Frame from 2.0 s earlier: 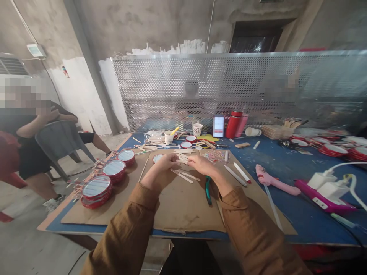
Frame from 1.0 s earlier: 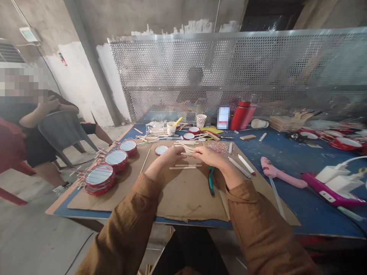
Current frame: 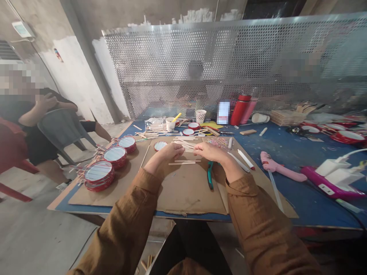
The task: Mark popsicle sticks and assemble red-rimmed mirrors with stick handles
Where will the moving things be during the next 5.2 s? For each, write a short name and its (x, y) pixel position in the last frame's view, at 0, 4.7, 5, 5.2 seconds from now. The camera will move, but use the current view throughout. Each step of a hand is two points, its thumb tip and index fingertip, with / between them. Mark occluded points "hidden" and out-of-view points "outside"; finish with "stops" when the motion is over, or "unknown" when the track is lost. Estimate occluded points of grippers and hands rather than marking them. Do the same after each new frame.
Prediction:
left hand: (183, 152)/(177, 156) (185, 154)/(184, 154) (184, 143)/(184, 141) unknown
right hand: (194, 153)/(197, 157) (200, 160)/(195, 162) (195, 153)/(191, 156) (193, 152)/(190, 151)

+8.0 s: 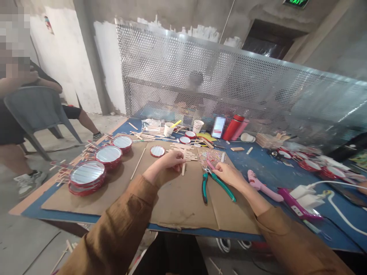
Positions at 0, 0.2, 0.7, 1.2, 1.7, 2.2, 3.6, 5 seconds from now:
gray-white marker pen: (231, 177) (231, 177) (231, 177) (231, 177) (225, 168) (204, 155) (199, 160) (200, 161)
right hand: (213, 170)/(216, 173) (213, 169)/(217, 172) (234, 172)/(235, 177) (228, 172)/(232, 178) (220, 160)/(223, 157) (195, 151)/(197, 151) (191, 154)/(191, 154) (192, 154)/(191, 155)

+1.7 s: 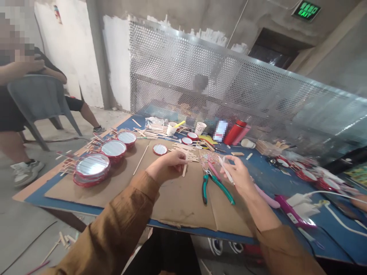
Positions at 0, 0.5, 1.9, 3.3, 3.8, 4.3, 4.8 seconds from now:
gray-white marker pen: (227, 171) (207, 156) (202, 161) stops
right hand: (222, 162)/(224, 160) (198, 152)/(200, 152) (194, 155)/(194, 154) stops

